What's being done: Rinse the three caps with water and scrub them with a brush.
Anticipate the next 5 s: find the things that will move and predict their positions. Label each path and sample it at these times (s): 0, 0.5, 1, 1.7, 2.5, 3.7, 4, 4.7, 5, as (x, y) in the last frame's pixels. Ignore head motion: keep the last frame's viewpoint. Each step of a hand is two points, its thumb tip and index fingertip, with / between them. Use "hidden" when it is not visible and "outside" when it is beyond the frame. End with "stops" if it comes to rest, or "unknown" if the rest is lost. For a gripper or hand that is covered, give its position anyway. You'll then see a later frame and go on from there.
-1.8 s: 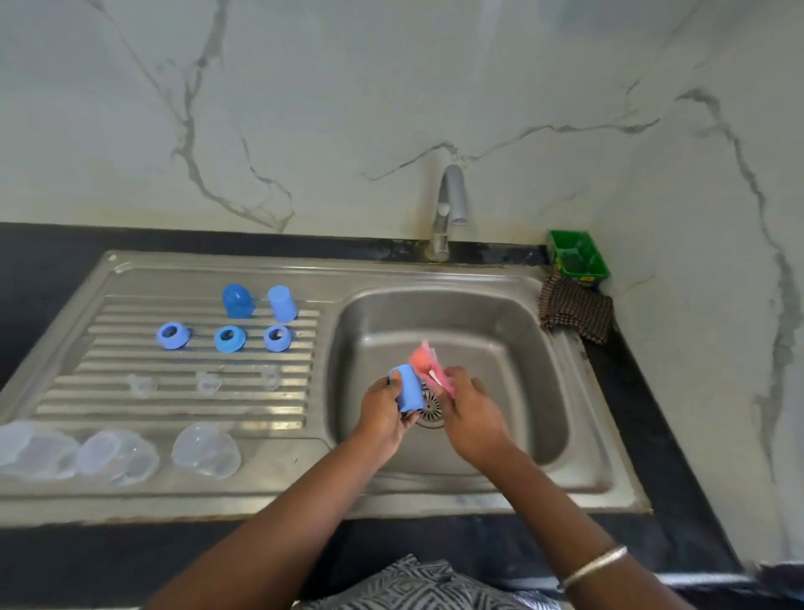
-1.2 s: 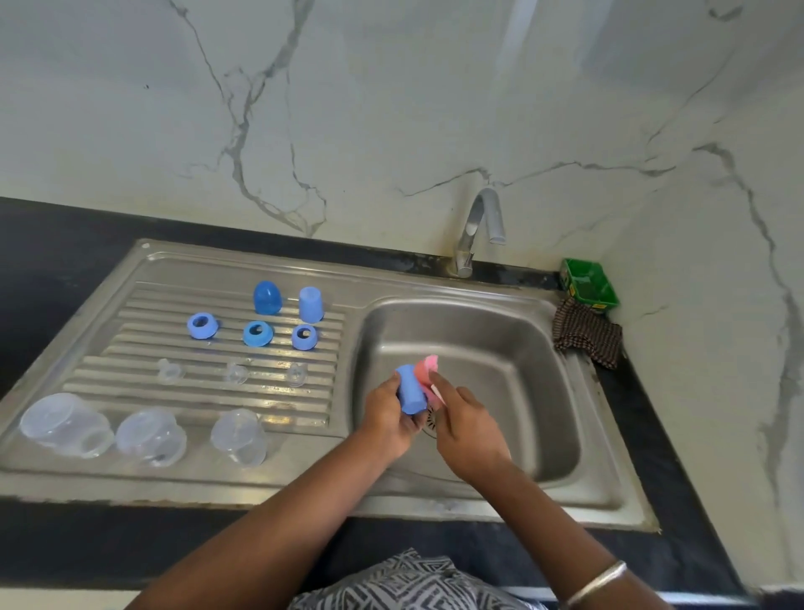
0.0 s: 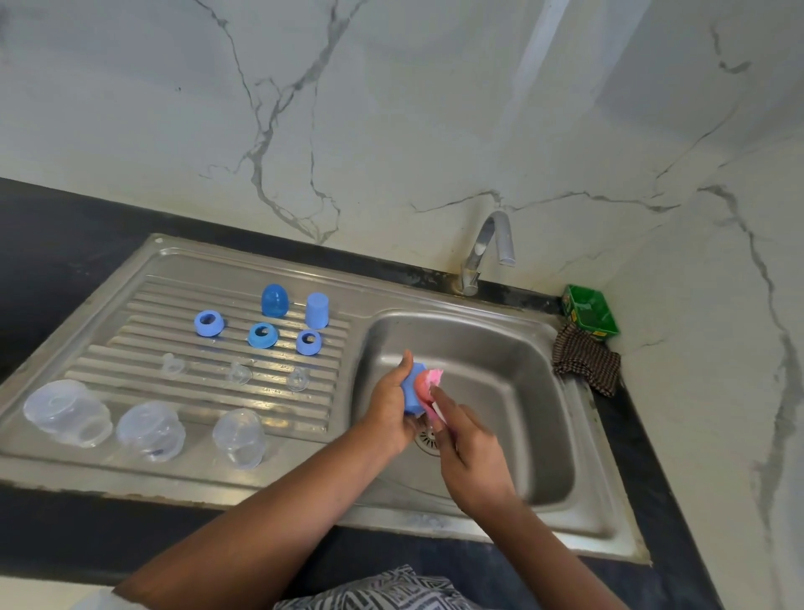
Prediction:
light blue bottle cap: (413, 389) (413, 385) (422, 389) (424, 395) (406, 397) (416, 411) (405, 403) (415, 384) (406, 381)
pink sponge brush with white handle: (430, 394) (436, 390) (444, 378) (445, 406) (424, 422) (452, 416) (439, 409) (443, 404) (430, 399)
left hand: (414, 353)/(432, 377) (422, 361)/(431, 375) (412, 367)/(435, 375) (406, 371)/(445, 386) (387, 380)/(419, 399) (417, 372)/(411, 402) (408, 377)/(410, 396) (432, 364)/(417, 377) (426, 360)/(411, 378)
right hand: (437, 422)/(430, 384) (438, 411)/(433, 380) (444, 393)/(440, 365) (446, 402)/(430, 402) (426, 451)/(411, 414) (457, 419)/(437, 397) (451, 423)/(437, 396) (451, 406)/(447, 424) (437, 399)/(437, 414)

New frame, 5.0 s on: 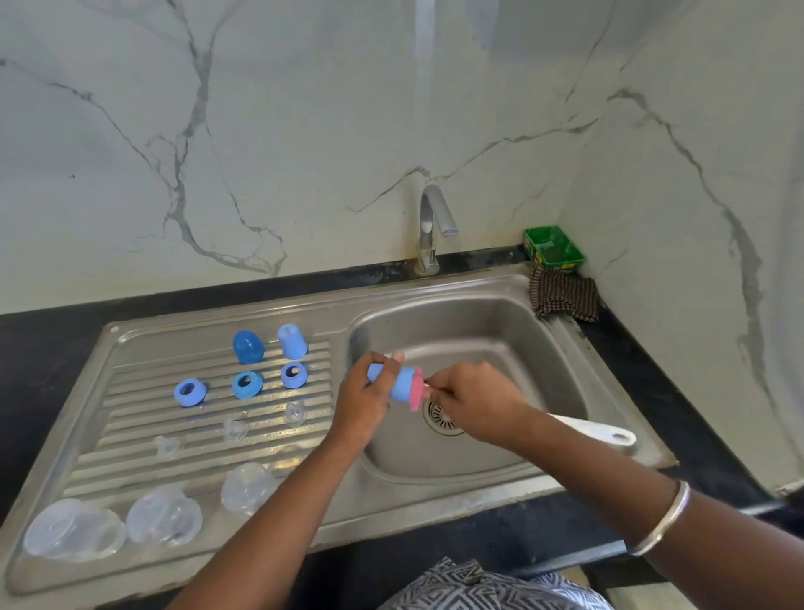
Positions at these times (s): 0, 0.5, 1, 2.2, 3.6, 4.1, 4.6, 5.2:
light blue bottle cap: (392, 381) (401, 384) (406, 382) (418, 362) (461, 313) (441, 299) stops
pink sponge brush with white handle: (420, 390) (428, 388) (437, 394) (451, 376) (575, 285) (582, 294) stops
left hand: (403, 354)/(395, 377) (412, 354)/(404, 374) (417, 371)/(416, 365) (422, 344)/(425, 349) (476, 317)/(460, 303) (459, 305)/(437, 294) (461, 311)/(442, 295) (457, 312)/(441, 295)
right hand: (425, 387)/(431, 401) (451, 396)/(443, 389) (445, 393)/(436, 417) (463, 375)/(455, 374) (564, 297)/(572, 269) (441, 248)/(427, 249) (430, 257)/(428, 269) (448, 288)/(441, 286)

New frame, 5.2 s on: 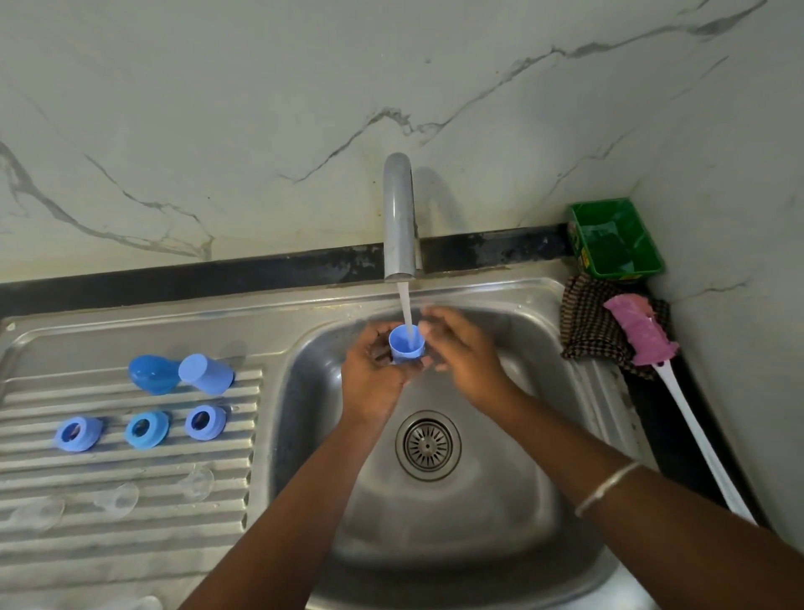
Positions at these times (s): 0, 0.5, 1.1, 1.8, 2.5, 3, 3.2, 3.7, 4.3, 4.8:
light blue bottle cap: (407, 343) (421, 351) (408, 354) (411, 359) (413, 347) (393, 381) (399, 436) (407, 482) (295, 444) (41, 403)
left hand: (432, 360)/(411, 331) (422, 354)/(423, 349) (365, 378)/(364, 351) (369, 347)/(397, 364) (432, 342)/(409, 333) (418, 395)/(387, 364) (421, 445)/(392, 411) (373, 511)/(372, 499) (269, 512)/(278, 490) (247, 537)/(270, 498)
right hand: (420, 325)/(416, 312) (428, 337)/(411, 345) (395, 371)/(406, 350) (406, 355)/(417, 345) (386, 260)/(402, 264) (404, 332)/(413, 326) (394, 422)/(400, 400) (391, 482)/(401, 461) (275, 459)/(293, 416) (45, 421)/(47, 389)

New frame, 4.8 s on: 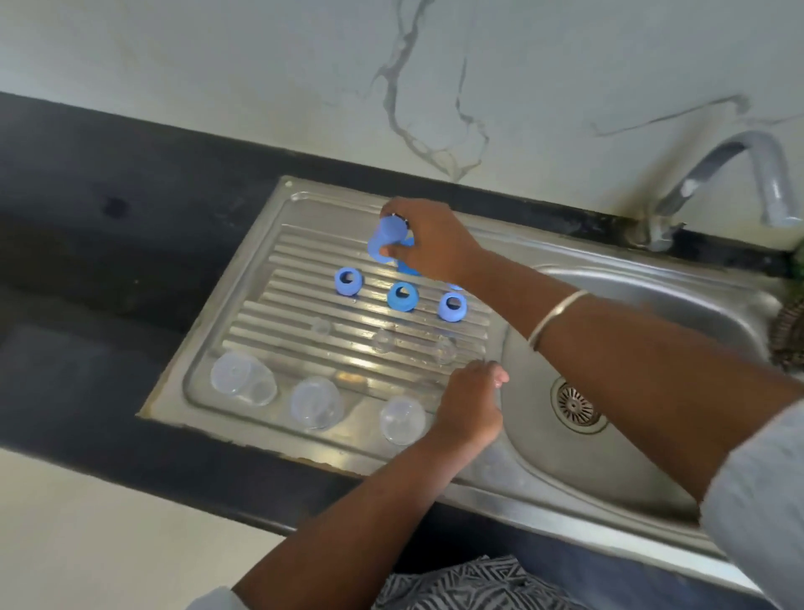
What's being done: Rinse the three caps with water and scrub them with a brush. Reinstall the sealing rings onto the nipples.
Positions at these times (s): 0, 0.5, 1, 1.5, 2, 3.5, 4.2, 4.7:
light blue bottle cap: (387, 239) (361, 248) stops
light blue bottle ring: (452, 306) (452, 306) (452, 306) (452, 306) (458, 305) (584, 385) (605, 422) (564, 407)
clear bottle nipple: (443, 350) (443, 350) (443, 350) (443, 350) (445, 351) (697, 419) (642, 438) (578, 416)
left hand: (479, 404)/(501, 383) (477, 407)/(501, 379) (480, 407)/(506, 384) (498, 369)/(499, 372) (454, 298)/(468, 295) (596, 381)/(612, 388) (618, 422)/(651, 437) (570, 398)/(604, 404)
right hand: (387, 253)/(389, 230) (360, 248)/(362, 229) (376, 236)/(389, 214) (524, 318)/(515, 319) (447, 362)/(446, 324) (702, 428)/(709, 431) (641, 455)/(646, 441) (582, 420)/(607, 411)

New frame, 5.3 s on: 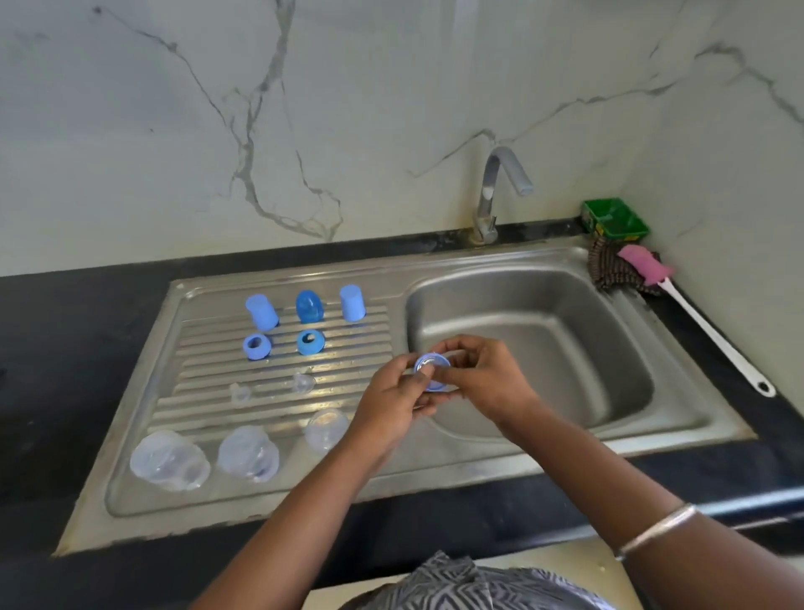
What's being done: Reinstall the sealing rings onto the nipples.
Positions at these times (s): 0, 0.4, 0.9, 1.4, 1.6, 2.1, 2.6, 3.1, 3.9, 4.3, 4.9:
light blue bottle ring: (432, 371) (423, 377) (418, 375) (430, 375) (428, 381) (419, 374) (412, 379) (415, 380) stops
clear bottle nipple: (432, 371) (422, 378) (415, 377) (427, 376) (425, 382) (416, 377) (408, 381) stops
left hand: (427, 363)/(438, 360) (415, 367)/(424, 366) (409, 363)/(415, 358) (419, 368)/(426, 364) (417, 372)/(419, 366) (408, 367)/(405, 367) (402, 369)/(407, 368) (403, 372)/(403, 372) (406, 372)/(399, 374) (407, 382)/(407, 373) (410, 383)/(400, 382)
right hand: (427, 373)/(431, 361) (430, 369)/(423, 367) (415, 363)/(415, 363) (423, 390)/(424, 367) (423, 394)/(422, 372) (424, 370)/(416, 364) (412, 366)/(412, 370) (411, 368)/(415, 371) (412, 372)/(415, 372) (409, 396)/(417, 376) (425, 387)/(424, 369)

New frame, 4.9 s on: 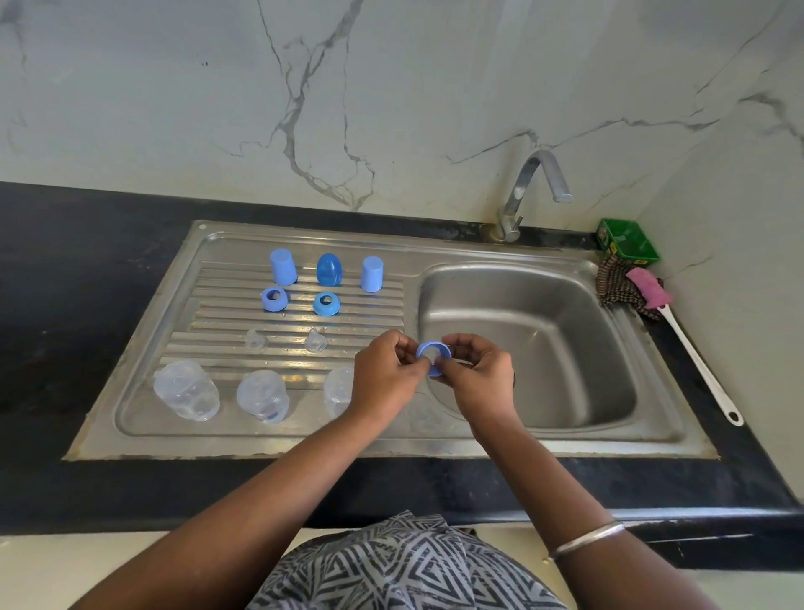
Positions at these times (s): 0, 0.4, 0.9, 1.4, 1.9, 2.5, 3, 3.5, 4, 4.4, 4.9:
light blue bottle ring: (433, 358) (433, 352) (438, 356) (442, 351) (441, 346) (389, 308) (366, 326) (366, 323) (366, 320) (366, 320) hidden
clear bottle nipple: (433, 357) (433, 352) (438, 355) (442, 351) (441, 345) (389, 308) (364, 323) (364, 320) (364, 316) (363, 313) hidden
teal blue bottle ring: (327, 303) (327, 303) (327, 303) (327, 303) (327, 303) (327, 303) (327, 303) (326, 301) (327, 305) (351, 275) (433, 317)
clear bottle nipple: (315, 340) (315, 340) (315, 340) (315, 340) (315, 340) (315, 340) (315, 340) (315, 340) (312, 342) (395, 316) (500, 357)
left hand: (428, 356)/(419, 353) (424, 342)/(426, 346) (431, 346)/(430, 345) (434, 346)/(436, 339) (434, 335)/(439, 332) (382, 295)/(389, 293) (312, 291)/(316, 286) (312, 297)/(330, 279) (319, 311)/(332, 305) (362, 279)/(357, 265) (447, 329)/(424, 315)
right hand: (440, 362)/(442, 346) (442, 347)/(439, 340) (439, 344)/(435, 344) (446, 351)/(440, 343) (432, 346)/(436, 339) (397, 301)/(389, 299) (366, 337)/(360, 315) (331, 335)/(331, 320) (322, 337)/(317, 338) (395, 324)/(386, 310) (495, 367)/(487, 366)

